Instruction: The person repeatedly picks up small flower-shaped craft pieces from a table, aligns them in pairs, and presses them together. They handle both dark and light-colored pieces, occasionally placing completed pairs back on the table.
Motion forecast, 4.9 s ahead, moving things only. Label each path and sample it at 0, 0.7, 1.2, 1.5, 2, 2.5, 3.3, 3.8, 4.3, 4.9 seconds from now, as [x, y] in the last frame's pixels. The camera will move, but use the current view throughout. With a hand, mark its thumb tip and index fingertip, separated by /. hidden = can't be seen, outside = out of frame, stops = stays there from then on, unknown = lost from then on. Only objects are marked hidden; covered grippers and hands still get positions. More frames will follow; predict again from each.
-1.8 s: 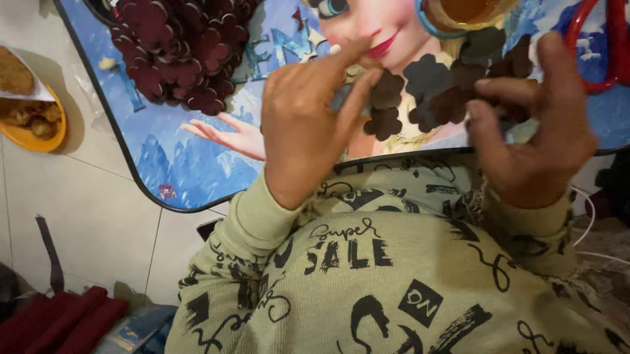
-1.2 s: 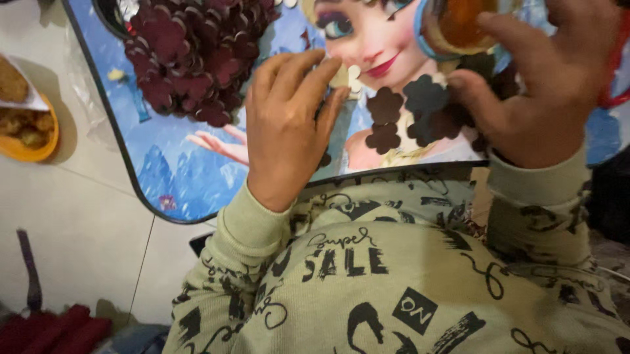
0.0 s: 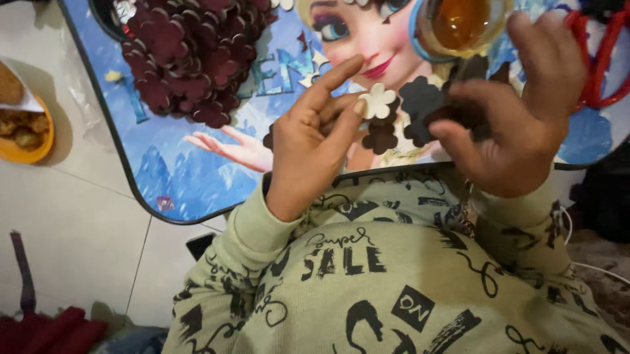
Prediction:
maroon flower cutout with white back: [378, 101] [388, 122] [392, 134] [382, 193] [366, 190] [380, 164] [381, 167] [378, 166] [330, 169] [386, 146]
dark brown flower cutout: hidden hidden hidden hidden hidden hidden [282, 143] [255, 127] stops
left hand: [362, 105]/[359, 61] [376, 122]/[367, 64] [376, 133]/[370, 82] [372, 182]/[366, 168] [305, 151]/[295, 139] [317, 118]/[304, 98] [288, 131]/[272, 107] [342, 142]/[331, 133] [316, 129]/[313, 124] [315, 133]/[305, 104]
right hand: [430, 125]/[464, 84] [413, 135]/[397, 117] [443, 135]/[453, 117] [401, 184]/[397, 169] [389, 191]/[394, 162] [401, 164]/[410, 135] [401, 165]/[413, 138] [402, 166]/[413, 134] [356, 162]/[347, 127] [404, 139]/[419, 86]

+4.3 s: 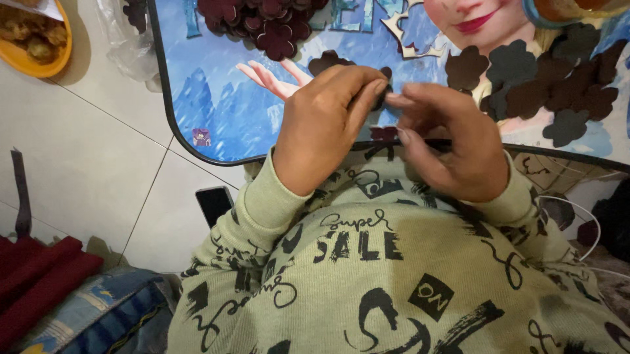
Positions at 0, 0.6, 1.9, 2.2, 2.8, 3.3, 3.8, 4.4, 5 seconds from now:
maroon flower cutout with white back: [384, 133] [447, 120] [420, 114] [420, 115] [421, 112] [416, 110] [415, 111] [428, 118] [329, 42]
dark brown flower cutout: [382, 87] [398, 88] [418, 108] [418, 109] [420, 106] [416, 104] [416, 106] [428, 114] [328, 37]
left hand: [381, 83]/[379, 77] [381, 87]/[377, 50] [398, 102]/[406, 47] [400, 104]/[404, 50] [412, 115]/[400, 38] [406, 107]/[389, 33] [408, 109]/[393, 35] [419, 117]/[402, 48] [325, 42]/outside
right hand: [409, 132]/[420, 86] [469, 117]/[507, 57] [447, 109]/[480, 55] [445, 110]/[479, 55] [445, 109]/[476, 49] [457, 105]/[484, 52] [438, 111]/[475, 51] [419, 139]/[465, 55] [422, 139]/[483, 37]

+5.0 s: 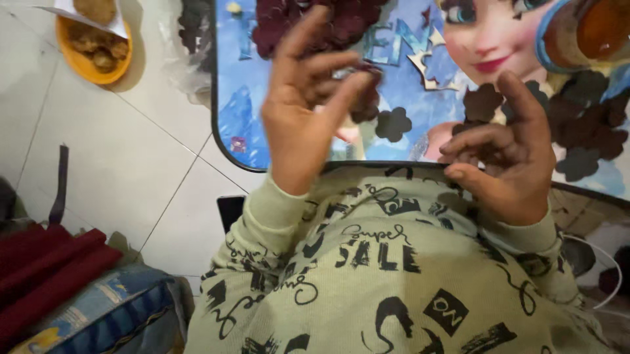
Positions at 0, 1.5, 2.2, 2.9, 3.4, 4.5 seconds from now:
maroon flower cutout with white back: hidden hidden [471, 44] [462, 120] [453, 126] [425, 174]
left hand: [363, 81]/[318, 21] [441, 47]/[457, 19] [460, 59]/[469, 36] [445, 121]/[457, 87] [443, 122]/[456, 87] [398, 166]/[392, 151]
right hand: [445, 171]/[505, 83] [553, 99]/[610, 51] [559, 115]/[607, 77] [482, 150]/[478, 132] [475, 145]/[467, 126] [449, 177]/[500, 130]

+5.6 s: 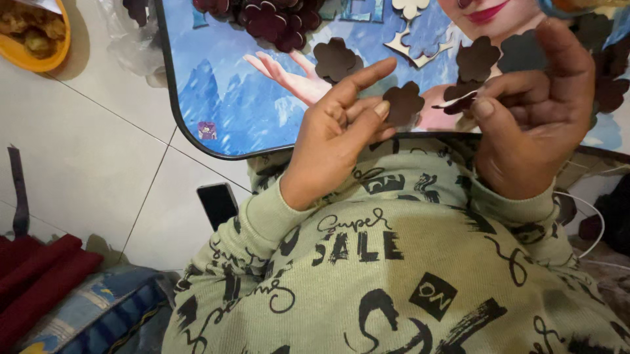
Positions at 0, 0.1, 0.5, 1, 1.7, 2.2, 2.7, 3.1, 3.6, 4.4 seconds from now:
maroon flower cutout with white back: [457, 102] [444, 108] [425, 125] [415, 111] [412, 108] [408, 108] [410, 114] [410, 115] [413, 120] [407, 106]
dark brown flower cutout: [403, 103] [404, 106] [404, 105] [407, 102] [405, 103] [405, 104] [408, 110] [408, 111] [411, 116] [407, 102]
left hand: [383, 110]/[390, 65] [385, 110]/[391, 63] [383, 109]/[384, 55] [387, 113]/[386, 58] [400, 127]/[384, 56] [395, 119]/[379, 54] [399, 118]/[387, 63] [399, 118]/[385, 58] [402, 131]/[389, 62] [403, 117]/[381, 52]
right hand: [483, 103]/[544, 38] [471, 104]/[532, 32] [446, 110]/[489, 38] [442, 101]/[487, 29] [438, 101]/[487, 31] [443, 107]/[485, 29] [426, 113]/[476, 30] [428, 114]/[477, 32] [434, 109]/[483, 27] [426, 118]/[477, 30]

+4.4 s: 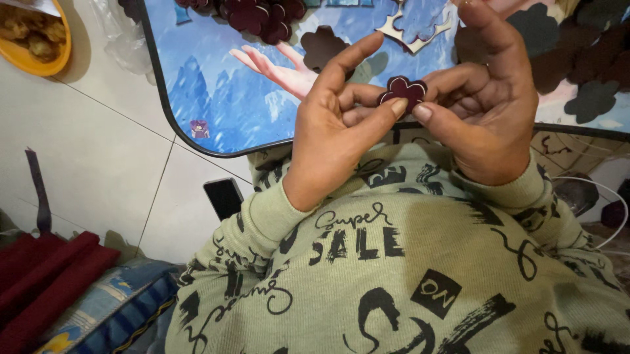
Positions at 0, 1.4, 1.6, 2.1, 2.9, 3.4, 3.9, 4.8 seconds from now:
maroon flower cutout with white back: [403, 95] [417, 102] [417, 102] [416, 97] [268, 13] hidden hidden hidden
dark brown flower cutout: [402, 91] [415, 98] [416, 98] [415, 93] [267, 11] hidden hidden hidden
dark brown flower cutout: [323, 47] [323, 47] [323, 47] [323, 47] [323, 47] [323, 47] [360, 68] [426, 118]
left hand: [398, 108]/[373, 39] [397, 105]/[390, 45] [397, 105]/[389, 42] [407, 113]/[387, 39] [276, 28]/outside [323, 45]/[314, 21] [359, 54]/[352, 38] [409, 111]/[411, 99]
right hand: [423, 107]/[475, 10] [430, 96]/[479, 1] [433, 92]/outside [433, 92]/outside [462, 81]/outside [459, 92]/[486, 23] [441, 104]/[470, 35] [440, 111]/[493, 9]

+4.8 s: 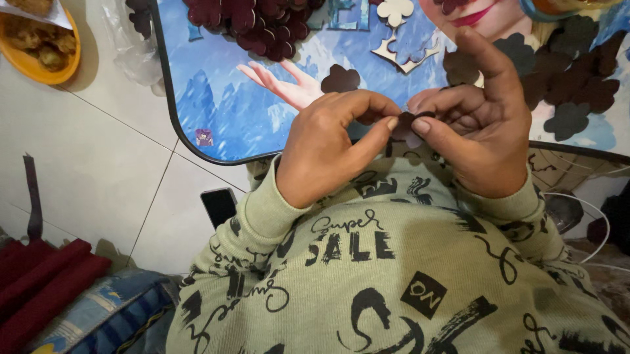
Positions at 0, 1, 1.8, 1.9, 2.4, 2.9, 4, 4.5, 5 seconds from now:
maroon flower cutout with white back: [395, 9] [395, 9] [395, 9] [393, 6] [386, 8] [435, 80] [426, 106] [401, 159] [439, 121]
dark brown flower cutout: [408, 130] [403, 120] [376, 96] stops
left hand: [391, 123]/[394, 112] [384, 113]/[386, 82] [386, 6]/outside [392, 14]/outside [392, 13]/outside [423, 78]/[430, 30] [408, 99]/[410, 50] [393, 144]/[384, 129] [343, 100]/[329, 87]
right hand: [421, 123]/[466, 34] [413, 122]/[466, 38] [509, 104]/[483, 62] [510, 105]/[480, 59] outside [476, 113]/[460, 93] [526, 92]/[542, 56] [420, 154]/[460, 100] [460, 120]/[507, 65]

